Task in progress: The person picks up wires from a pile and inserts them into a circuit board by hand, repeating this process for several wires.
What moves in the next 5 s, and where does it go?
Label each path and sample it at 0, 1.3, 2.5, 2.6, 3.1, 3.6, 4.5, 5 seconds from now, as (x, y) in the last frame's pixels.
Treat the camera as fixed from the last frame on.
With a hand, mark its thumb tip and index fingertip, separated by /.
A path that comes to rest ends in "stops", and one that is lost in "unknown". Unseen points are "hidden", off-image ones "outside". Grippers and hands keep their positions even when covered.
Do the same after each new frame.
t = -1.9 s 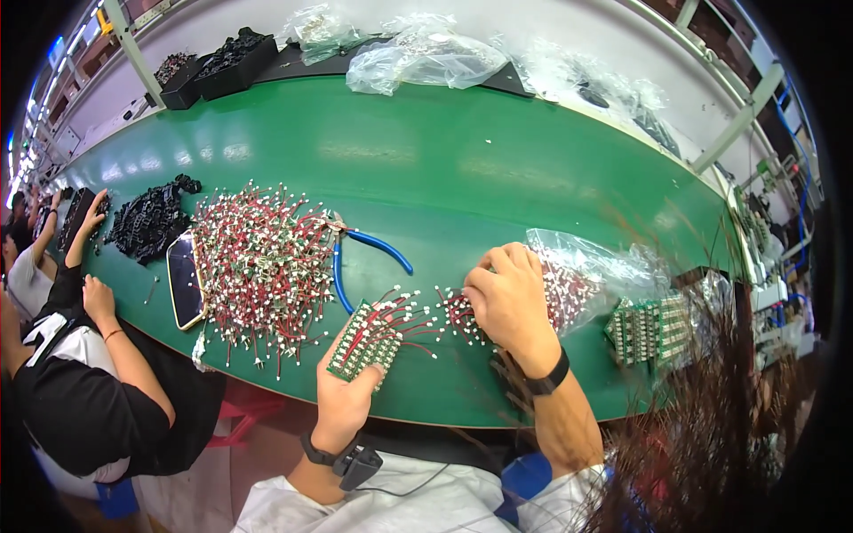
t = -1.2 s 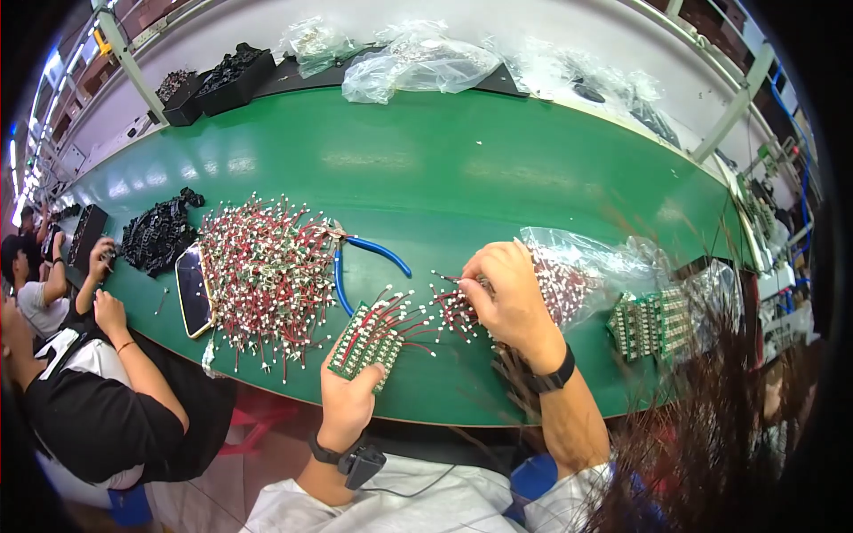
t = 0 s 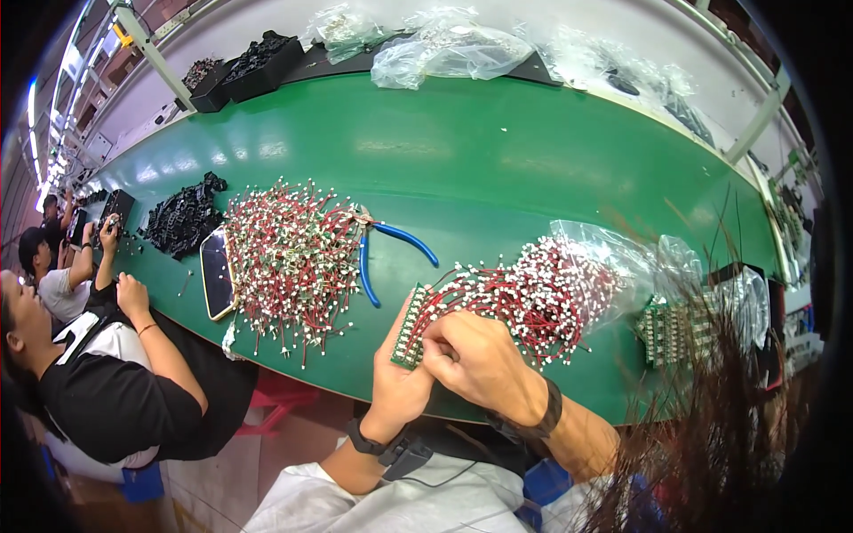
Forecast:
green circuit board: (412, 328) (389, 336) (410, 322) (410, 322) (405, 323) (377, 328) (365, 320) (397, 321)
left hand: (441, 341)/(418, 292) (407, 354)/(395, 304) (434, 336)/(404, 286) (435, 337)/(404, 285) (424, 345)/(398, 291) (394, 345)/(367, 292) (389, 334)/(377, 296) (420, 341)/(417, 310)
right hand: (428, 345)/(432, 338) (495, 290)/(491, 280) (426, 346)/(427, 336) (426, 347)/(428, 337) (431, 350)/(431, 345) (445, 297)/(444, 285) (433, 321)/(425, 306) (432, 320)/(435, 311)

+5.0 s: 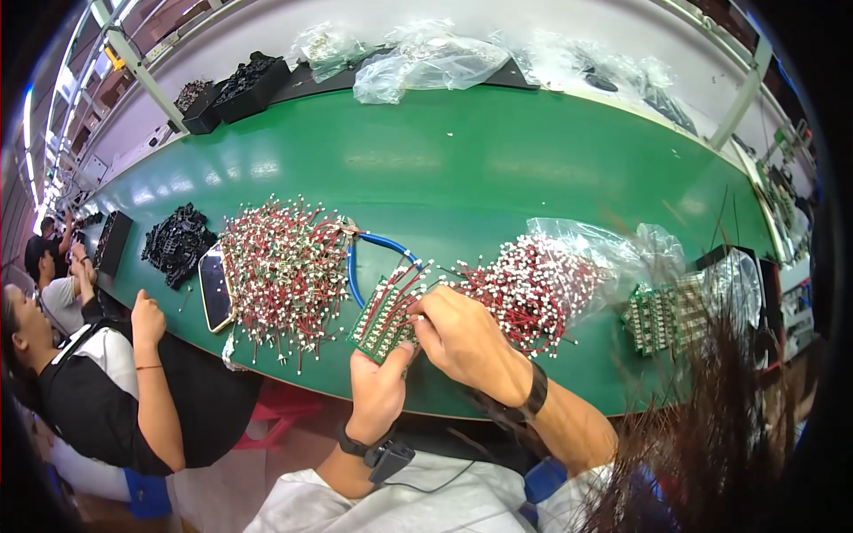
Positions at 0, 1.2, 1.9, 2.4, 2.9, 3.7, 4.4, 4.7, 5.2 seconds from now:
green circuit board: (385, 324) (386, 333) (366, 327) (383, 323) (384, 324) (384, 327) (370, 322) (365, 320) (350, 318)
red wire with white connectors: (412, 317) (412, 339) hidden hidden hidden hidden hidden hidden hidden
red wire with white connectors: hidden hidden (454, 261) (408, 320) (414, 331) (409, 327) hidden hidden hidden
red wire with white connectors: hidden hidden hidden hidden hidden hidden hidden (443, 283) (428, 307)
left hand: (409, 342)/(403, 313) (405, 352)/(409, 337) (382, 343)/(375, 309) (405, 340)/(405, 318) (409, 342)/(409, 323) (405, 348)/(406, 325) (390, 340)/(383, 309) (383, 338)/(378, 306) (370, 334)/(360, 301)
right hand: (417, 321)/(420, 312) (420, 328)/(420, 322) (461, 265)/(460, 258) (413, 326)/(413, 317) (411, 328)/(412, 318) (412, 328)/(413, 321) (458, 273)/(459, 268) (456, 275)/(456, 270) (441, 306)/(436, 293)

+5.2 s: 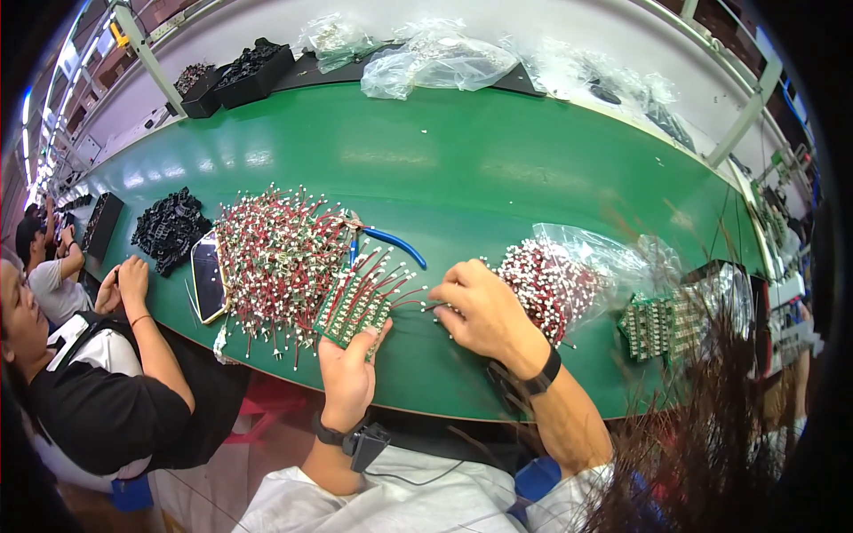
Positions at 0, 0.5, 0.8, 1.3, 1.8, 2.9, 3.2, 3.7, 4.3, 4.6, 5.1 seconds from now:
green circuit board: (352, 313) (349, 313) (365, 309) (386, 318) (388, 320) (390, 323) (390, 326) (360, 317) (357, 319) (369, 315) (376, 322)
red wire with white connectors: (432, 305) (432, 305) (412, 306) (418, 318) (419, 331) (413, 329) (420, 346) hidden hidden hidden hidden
red wire with white connectors: hidden hidden hidden hidden hidden hidden hidden hidden (447, 283) (410, 316) (408, 334)
left hand: (372, 331)/(363, 296) (368, 329)/(358, 296) (388, 325)/(378, 296) (416, 334)/(410, 313) (417, 340)/(414, 320) (411, 348)/(411, 321) (409, 348)/(411, 327) (384, 340)/(377, 307) (381, 343)/(367, 301) (392, 338)/(385, 303) (402, 338)/(402, 319)
right hand: (445, 305)/(441, 291) (435, 304)/(434, 298) (424, 314)/(416, 296) (417, 325)/(414, 316) (413, 331)/(418, 320) (416, 333)/(420, 328) (419, 328)/(426, 325) (451, 291)/(455, 285) (441, 288)/(441, 280) (418, 327)/(416, 315) (405, 339)/(406, 326)

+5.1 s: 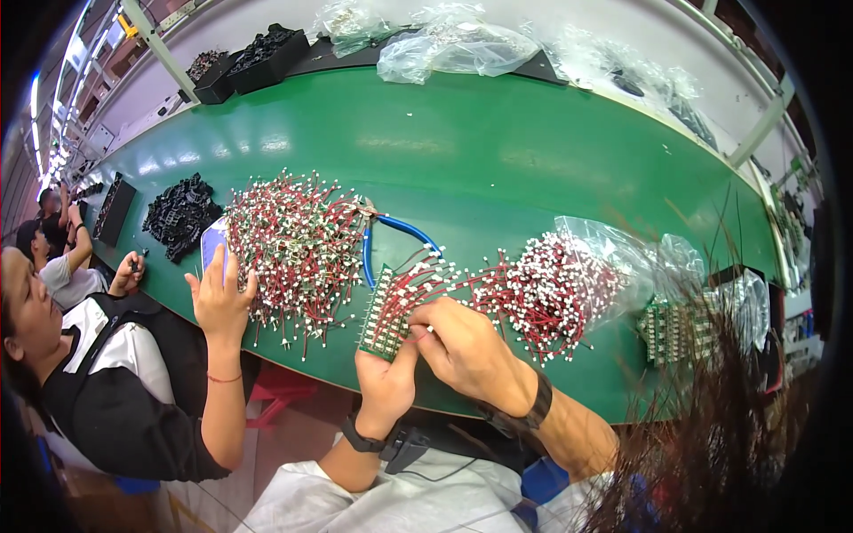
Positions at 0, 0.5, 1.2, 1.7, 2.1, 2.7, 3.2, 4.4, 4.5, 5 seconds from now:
green circuit board: (386, 314) (390, 319) (390, 326) (363, 314) (368, 312) (388, 303) (397, 311) (371, 316) stops
red wire with white connectors: (418, 329) (420, 337) (417, 350) hidden hidden hidden hidden hidden hidden hidden
red wire with white connectors: hidden hidden hidden hidden (475, 260) (413, 329) (433, 322) hidden hidden hidden
left hand: (413, 332)/(414, 313) (421, 339)/(404, 309) (409, 348)/(393, 303) (381, 336)/(374, 299) (390, 338)/(375, 297) (406, 326)/(407, 306) (429, 330)/(429, 314) (393, 337)/(390, 306) (392, 340)/(385, 303) (399, 338)/(388, 297)
right hand: (415, 334)/(417, 321) (411, 338)/(420, 331) (417, 343)/(418, 328) (491, 275)/(494, 266) (477, 260)/(476, 256) (421, 333)/(425, 325) (420, 333)/(421, 321) (482, 269)/(482, 259) (483, 274)/(483, 267) (442, 312)/(445, 302)

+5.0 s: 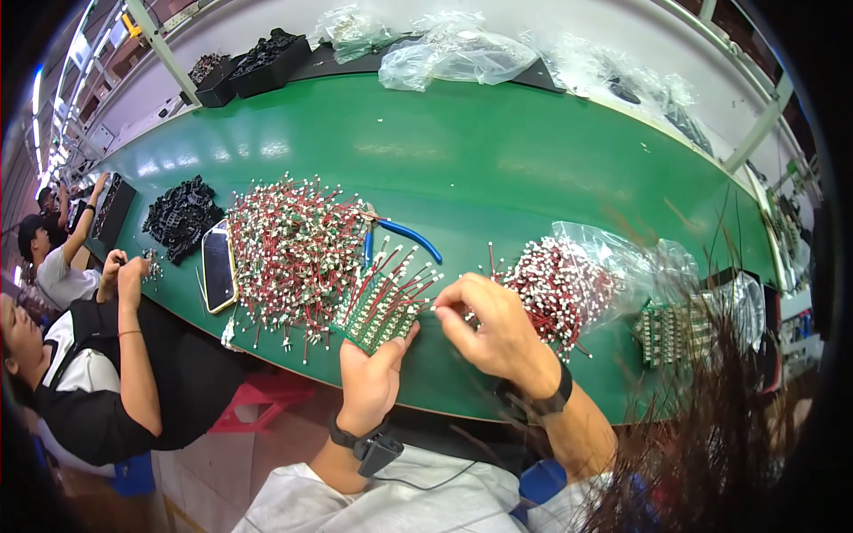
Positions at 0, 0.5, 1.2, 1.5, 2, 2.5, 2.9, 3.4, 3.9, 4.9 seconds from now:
green circuit board: (377, 314) (391, 316) (397, 320) (398, 323) (373, 317) (367, 307) (381, 309) (391, 313) (388, 317) (387, 324)
red wire with white connectors: (449, 310) (433, 317) (430, 328) (430, 343) hidden hidden hidden hidden hidden hidden
red wire with white connectors: hidden hidden hidden hidden hidden (461, 279) (421, 313) (429, 318) (425, 330) (421, 345)
left hand: (399, 340)/(389, 299) (416, 339)/(411, 309) (419, 341)/(419, 316) (416, 342)/(415, 314) (397, 342)/(382, 302) (389, 333)/(377, 289) (409, 334)/(401, 303) (419, 334)/(415, 307) (418, 333)/(414, 310) (409, 344)/(409, 315)
right hand: (442, 314)/(445, 304) (428, 322)/(435, 310) (429, 325)/(433, 316) (434, 327)/(434, 315) (491, 247)/(498, 242) (457, 285)/(458, 273) (422, 320)/(423, 310) (424, 321)/(427, 308) (420, 328)/(426, 314) (425, 328)/(427, 320)

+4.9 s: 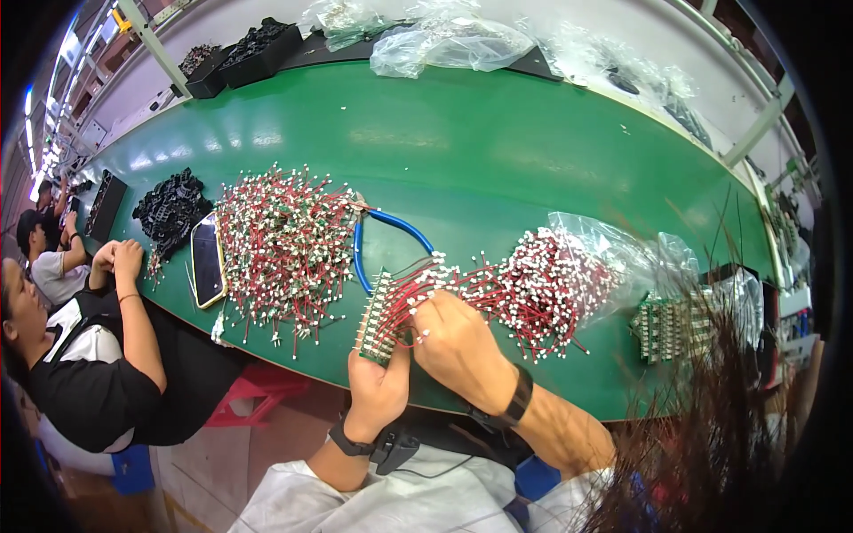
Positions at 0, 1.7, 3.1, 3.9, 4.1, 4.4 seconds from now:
green circuit board: (378, 318) (364, 304) (378, 308) (330, 307) stops
red wire with white connectors: hidden (420, 290) (418, 325) hidden hidden hidden
left hand: (401, 339)/(401, 309) (393, 333)/(371, 285) (401, 332)/(396, 303) (354, 330)/(330, 289) (360, 332)/(337, 286) (360, 329)/(336, 285)
right hand: (417, 322)/(419, 314) (423, 311)/(424, 303) (422, 305)/(425, 300) (422, 302)/(424, 295) (441, 299)/(439, 287) (435, 291)/(435, 278)

